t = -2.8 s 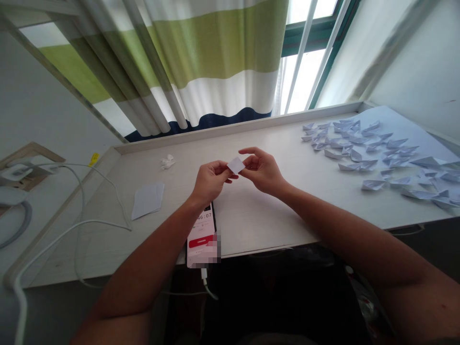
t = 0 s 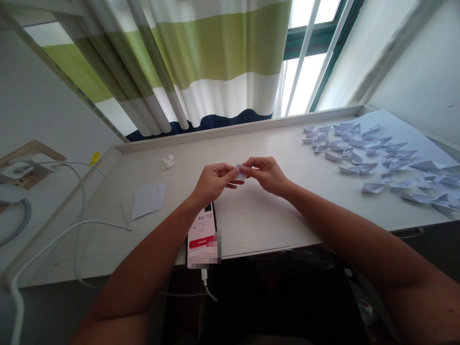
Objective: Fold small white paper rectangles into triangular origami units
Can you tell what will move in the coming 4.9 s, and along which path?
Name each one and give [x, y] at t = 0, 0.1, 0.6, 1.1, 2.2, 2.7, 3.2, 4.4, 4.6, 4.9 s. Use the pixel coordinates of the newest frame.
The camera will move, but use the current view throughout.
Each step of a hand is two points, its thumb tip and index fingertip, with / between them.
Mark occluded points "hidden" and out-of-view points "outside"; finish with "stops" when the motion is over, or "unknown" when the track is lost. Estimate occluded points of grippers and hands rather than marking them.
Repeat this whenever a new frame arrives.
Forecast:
left hand: [244, 169]/[242, 173] [243, 167]/[241, 173] [241, 165]/[237, 164] [241, 166]/[232, 168] [242, 173]/[244, 170] [247, 175]/[247, 170] [246, 173]/[247, 174] [245, 174]/[240, 164] [245, 175]/[239, 162] [246, 174]/[245, 165]

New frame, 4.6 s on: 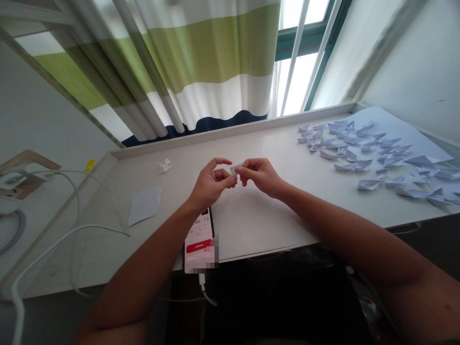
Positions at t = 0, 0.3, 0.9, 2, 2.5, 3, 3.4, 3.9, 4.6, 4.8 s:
left hand: [240, 177]/[234, 164] [241, 176]/[240, 167] [240, 180]/[239, 171] [234, 171]/[237, 166] [240, 174]/[233, 165] [237, 172]/[234, 173] [235, 169]/[233, 170] [230, 163]/[228, 165] [235, 170]/[225, 170] [234, 169]/[224, 169]
right hand: [232, 169]/[238, 177] [230, 173]/[238, 176] [231, 176]/[239, 178] [237, 173]/[232, 174] [231, 175]/[234, 178] [229, 175]/[234, 178] [232, 170]/[234, 175] [238, 161]/[236, 160] [236, 168]/[240, 165] [236, 173]/[242, 165]

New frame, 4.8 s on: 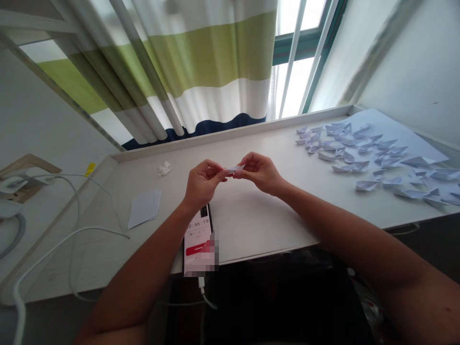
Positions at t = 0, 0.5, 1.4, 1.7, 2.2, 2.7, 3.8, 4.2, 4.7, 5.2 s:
small white folded paper boat: [232, 170] [233, 172] [238, 167] [283, 151] [343, 147] [365, 133] hidden hidden hidden hidden
small white paper sheet: [144, 208] [144, 208] [144, 208] [144, 208] [144, 208] [144, 208] [144, 208] [148, 213] [153, 213] [175, 172]
left hand: [233, 171]/[223, 171] [238, 176]/[231, 168] [246, 168]/[240, 170] [287, 149]/[279, 155] [356, 148]/[336, 151] [362, 136]/[354, 137] [243, 144]/[240, 140] [127, 222]/[139, 211] [142, 223]/[145, 215] [155, 169]/[161, 172]
right hand: [235, 175]/[241, 168] [234, 175]/[241, 167] [239, 168]/[243, 169] [292, 141]/[282, 151] [341, 151]/[342, 149] [368, 132]/[376, 128] [255, 143]/[260, 143] [141, 227]/[134, 216] [146, 211]/[147, 213] [159, 153]/[157, 154]

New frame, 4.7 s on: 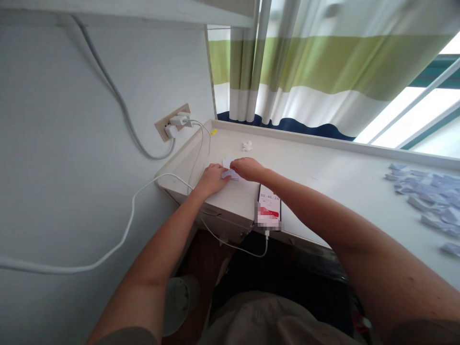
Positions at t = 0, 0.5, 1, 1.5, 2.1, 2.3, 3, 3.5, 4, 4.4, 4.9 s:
small white paper sheet: [230, 172] [273, 152] [320, 169] [317, 178] [323, 175] [322, 175] [323, 172] [322, 168] [320, 169] [322, 173] [318, 173]
left hand: [228, 176]/[229, 172] [278, 145]/[270, 148] [327, 161]/[320, 159] [324, 174]/[321, 168] [327, 175]/[320, 176] [326, 175]/[320, 177] [331, 174]/[321, 177] [331, 171]/[321, 174] [331, 172]/[320, 173] [327, 167]/[326, 169] [330, 173]/[322, 170]
right hand: [234, 169]/[231, 171] [285, 135]/[279, 134] [338, 162]/[332, 162] [329, 172]/[323, 169] [345, 165]/[330, 170] [344, 166]/[329, 171] [344, 165]/[329, 179] [340, 166]/[329, 184] [338, 169]/[327, 180] [344, 169]/[332, 172] [335, 173]/[327, 169]

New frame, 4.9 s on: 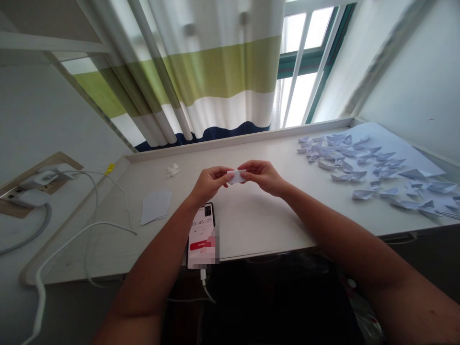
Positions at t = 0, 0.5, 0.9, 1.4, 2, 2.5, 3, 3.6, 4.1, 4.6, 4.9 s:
right hand: [239, 175]/[238, 171] [235, 177]/[237, 181] [236, 175]/[240, 184] [235, 179]/[231, 173] [236, 180]/[235, 183] [234, 179]/[236, 172] [235, 176]/[235, 174] [236, 174]/[241, 181] [237, 173]/[237, 176] stops

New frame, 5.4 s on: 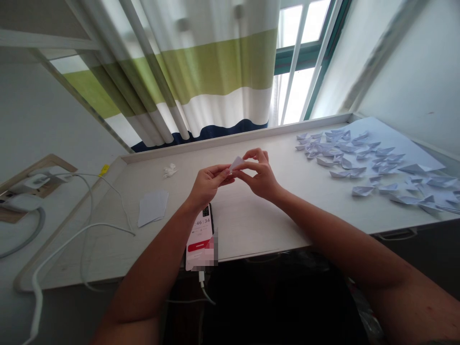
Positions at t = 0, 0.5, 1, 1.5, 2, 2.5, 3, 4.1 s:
left hand: [234, 170]/[234, 166] [241, 176]/[241, 172] [241, 176]/[240, 173] [242, 180]/[239, 175] [238, 176]/[235, 173] [241, 175]/[237, 178] [243, 179]/[240, 180] [237, 175]/[235, 163]
right hand: [232, 171]/[232, 171] [230, 169]/[237, 173] [230, 171]/[237, 172] [230, 173]/[241, 169] [232, 171]/[235, 175] [233, 168]/[237, 177] [231, 172]/[240, 178] [232, 174]/[233, 167]

